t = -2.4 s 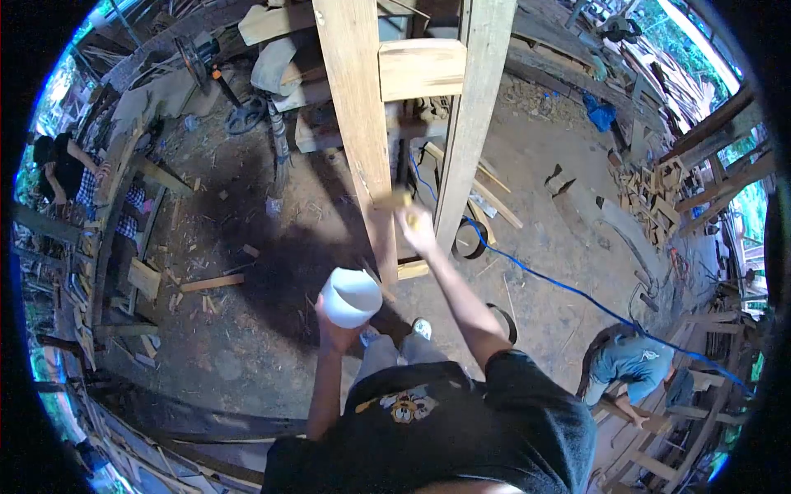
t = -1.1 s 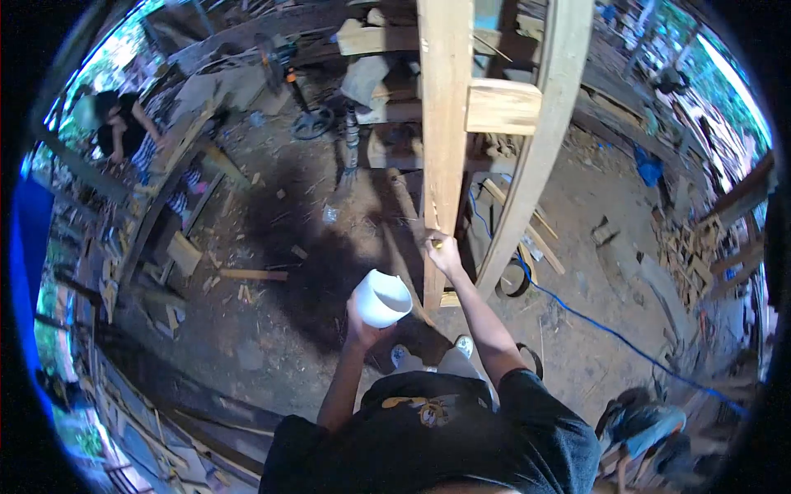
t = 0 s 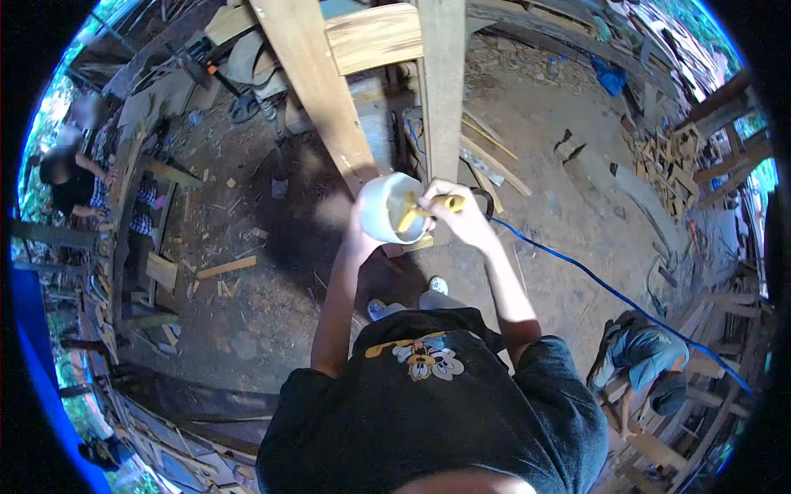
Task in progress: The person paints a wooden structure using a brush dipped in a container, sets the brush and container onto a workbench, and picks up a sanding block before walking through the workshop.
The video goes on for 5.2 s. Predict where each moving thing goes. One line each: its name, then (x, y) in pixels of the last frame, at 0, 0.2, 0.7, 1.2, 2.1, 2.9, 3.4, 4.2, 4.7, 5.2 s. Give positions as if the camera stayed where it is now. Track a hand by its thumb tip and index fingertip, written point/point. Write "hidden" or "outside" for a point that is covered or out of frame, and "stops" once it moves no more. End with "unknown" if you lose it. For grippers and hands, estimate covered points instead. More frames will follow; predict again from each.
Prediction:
white plastic container: (391, 209) (400, 208) (355, 240) (321, 267) (322, 295) (350, 299) (367, 264) (377, 270) (369, 268) (366, 266)
yellow-handled paintbrush: (424, 209) (432, 207) (348, 25) (355, 170) (319, 118) (332, 141) (377, 238) (364, 218) (388, 243) (383, 246)
left hand: (365, 195)/(390, 184) (390, 211)/(406, 186) (318, 242)/(348, 227) (292, 270)/(318, 256) (293, 295)/(319, 287) (322, 298)/(347, 290) (367, 272)/(359, 262) (358, 273)/(374, 265) stops
right hand: (428, 204)/(427, 208) (445, 195)/(443, 204) (346, 45)/(347, 45) (354, 173)/(356, 175) (318, 125)/(321, 127) (338, 162)/(337, 163) (380, 246)/(378, 244) (369, 221)/(370, 218) (387, 244)/(389, 244) (384, 249)/(383, 247)

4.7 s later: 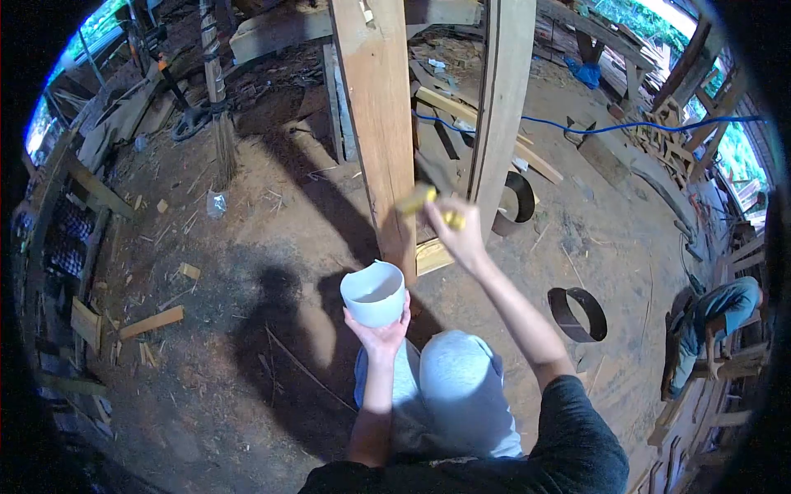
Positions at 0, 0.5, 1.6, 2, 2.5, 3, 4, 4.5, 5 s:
white plastic container: (373, 293) (366, 290) (381, 303) (398, 311) (341, 350) (348, 348) (362, 331) (361, 326) (367, 323)
yellow-handled paintbrush: (428, 203) (423, 198) (472, 108) (434, 306) (422, 294) (407, 258) (421, 282) (426, 151) (426, 161)
left hand: (344, 306)/(379, 284) (338, 305)/(372, 279) (347, 319)/(382, 293) (362, 325)/(382, 294) (314, 385)/(319, 348) (312, 386)/(320, 350) (323, 367)/(335, 335) (335, 352)/(333, 328) (331, 343)/(345, 315)
right hand: (426, 202)/(428, 208) (429, 202)/(423, 201) (487, 103)/(464, 107) (453, 268)/(439, 287) (429, 283)/(430, 287) (406, 277)/(408, 276) (421, 272)/(422, 280) (431, 162)/(427, 171) (441, 153)/(439, 168)

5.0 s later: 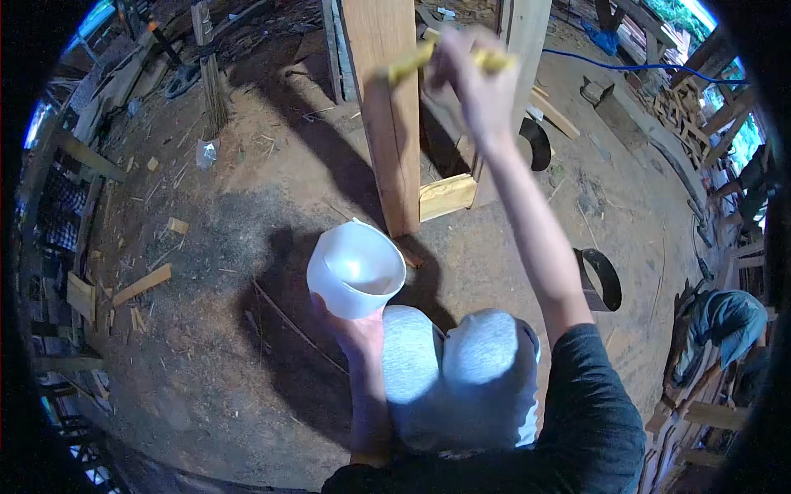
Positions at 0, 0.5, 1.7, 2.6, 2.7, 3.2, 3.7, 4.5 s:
white plastic container: (356, 268) (357, 267) (361, 269) (357, 302) (357, 304) hidden hidden hidden
yellow-handled paintbrush: (433, 54) (431, 153) (457, 261) (405, 250) (415, 241) (440, 241) (500, 215) (437, 239)
left hand: (309, 292)/(330, 258) (312, 289)/(333, 256) (337, 298)/(349, 268) (319, 325)/(326, 276) (321, 326)/(327, 278) unknown
right hand: (452, 44)/(450, 66) (436, 153)/(436, 169) (523, 224)/(495, 254) (422, 276)/(421, 274) (429, 270)/(428, 268) (442, 267)/(441, 267) (493, 231)/(490, 231) (439, 263)/(439, 263)

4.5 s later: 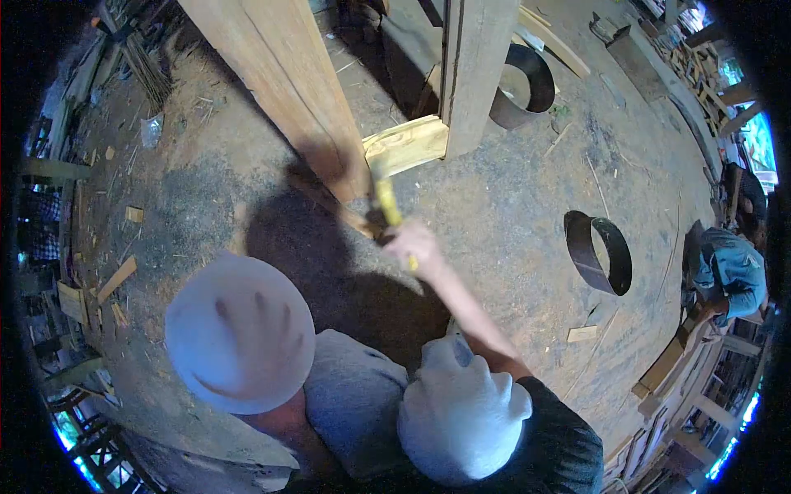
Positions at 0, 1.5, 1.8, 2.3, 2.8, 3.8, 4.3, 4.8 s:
white plastic container: hidden (288, 286) (271, 306) (269, 319) (282, 305) (301, 231) (315, 215) (311, 211)
yellow-handled paintbrush: (389, 210) (338, 359) (532, 184) (590, 36) (483, 150) hidden (534, 34) outside
right hand: (393, 243)/(393, 243) (385, 316)/(415, 355) (590, 175)/(567, 196) (632, 62)/(597, 73) (501, 137)/(489, 158) unknown

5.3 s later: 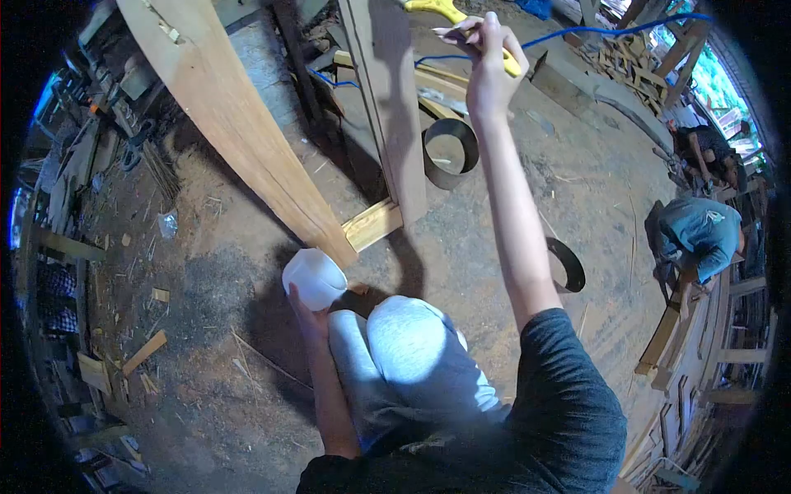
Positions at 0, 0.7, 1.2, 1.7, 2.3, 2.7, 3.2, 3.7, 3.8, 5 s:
white plastic container: (314, 279) (319, 283) (169, 130) hidden hidden (97, 328) (119, 165) (165, 152) (189, 217) hidden
yellow-handled paintbrush: (452, 15) (426, 114) (520, 47) hidden outside outside outside outside outside hidden
left hand: (296, 288)/(296, 276) (310, 296)/(306, 281) (253, 214)/(137, 102) unknown
right hand: (486, 28)/(470, 50) (437, 102)/(428, 125) (569, 29)/(570, 86) unknown

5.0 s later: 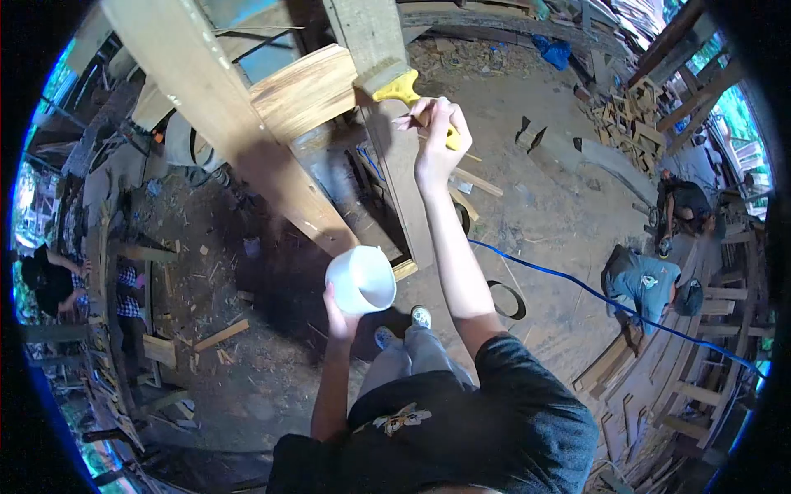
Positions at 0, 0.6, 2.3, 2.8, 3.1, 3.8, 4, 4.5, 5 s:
white plastic container: (361, 280) (343, 294) (298, 296) (315, 268) (326, 272) (328, 267) (319, 269) (318, 261) (328, 254)
yellow-handled paintbrush: (409, 96) (392, 89) (429, 212) (431, 191) (428, 210) (425, 216) (423, 194) (410, 200) (420, 143)
left hand: (325, 284)/(349, 268) (309, 300)/(331, 276) (264, 303)/(286, 280) (278, 274)/(299, 262) (288, 279)/(313, 262) (289, 272)/(313, 257) (282, 277)/(304, 260) (280, 270)/(304, 253) (289, 263)/(314, 247)
right hand: (447, 111)/(427, 124) (422, 78)/(405, 98) (449, 200)/(440, 210) (465, 197)/(454, 208) (440, 207)/(433, 218) (433, 213)/(428, 222) (438, 196)/(430, 204) (426, 196)/(419, 205) (460, 161)/(450, 175)

